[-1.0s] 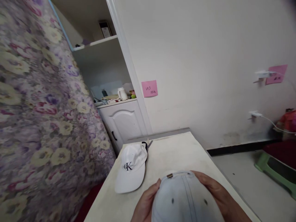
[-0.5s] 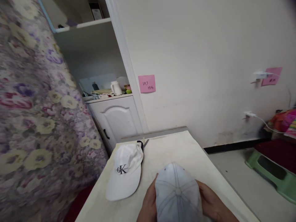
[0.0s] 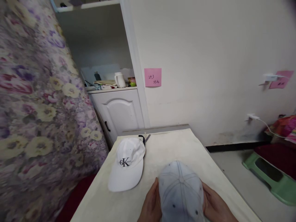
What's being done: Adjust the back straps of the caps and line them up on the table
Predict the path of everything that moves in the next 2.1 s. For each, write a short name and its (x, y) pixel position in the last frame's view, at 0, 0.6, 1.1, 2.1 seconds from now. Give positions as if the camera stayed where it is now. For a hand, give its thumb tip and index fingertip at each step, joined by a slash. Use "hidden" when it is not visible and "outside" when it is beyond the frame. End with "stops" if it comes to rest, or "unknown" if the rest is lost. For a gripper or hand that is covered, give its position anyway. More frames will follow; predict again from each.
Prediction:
light blue baseball cap: (181, 194) (181, 201) (182, 203) (184, 208)
left hand: (165, 192)/(165, 180) (167, 205)/(168, 193) (170, 209)/(169, 193) (169, 214)/(175, 208)
right hand: (199, 178)/(190, 180) (201, 188)/(194, 187) (206, 193)/(198, 195) (204, 201)/(194, 191)

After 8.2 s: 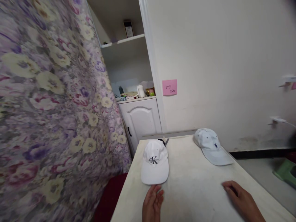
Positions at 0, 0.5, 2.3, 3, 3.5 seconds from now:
white CK baseball cap: (155, 161) (154, 157) (205, 192) (208, 198) (214, 194)
left hand: (156, 190)/(154, 185) (154, 177)/(152, 176) (188, 190)/(193, 183) (185, 184)/(193, 184) (184, 181)/(189, 176)
right hand: (225, 187)/(223, 186) (225, 186)/(222, 186) (234, 194)/(213, 185) unknown

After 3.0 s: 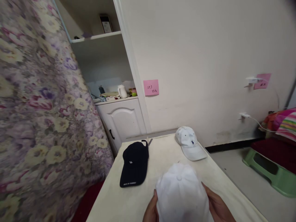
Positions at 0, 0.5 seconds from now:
left hand: (157, 188)/(167, 185) (152, 185)/(160, 178)

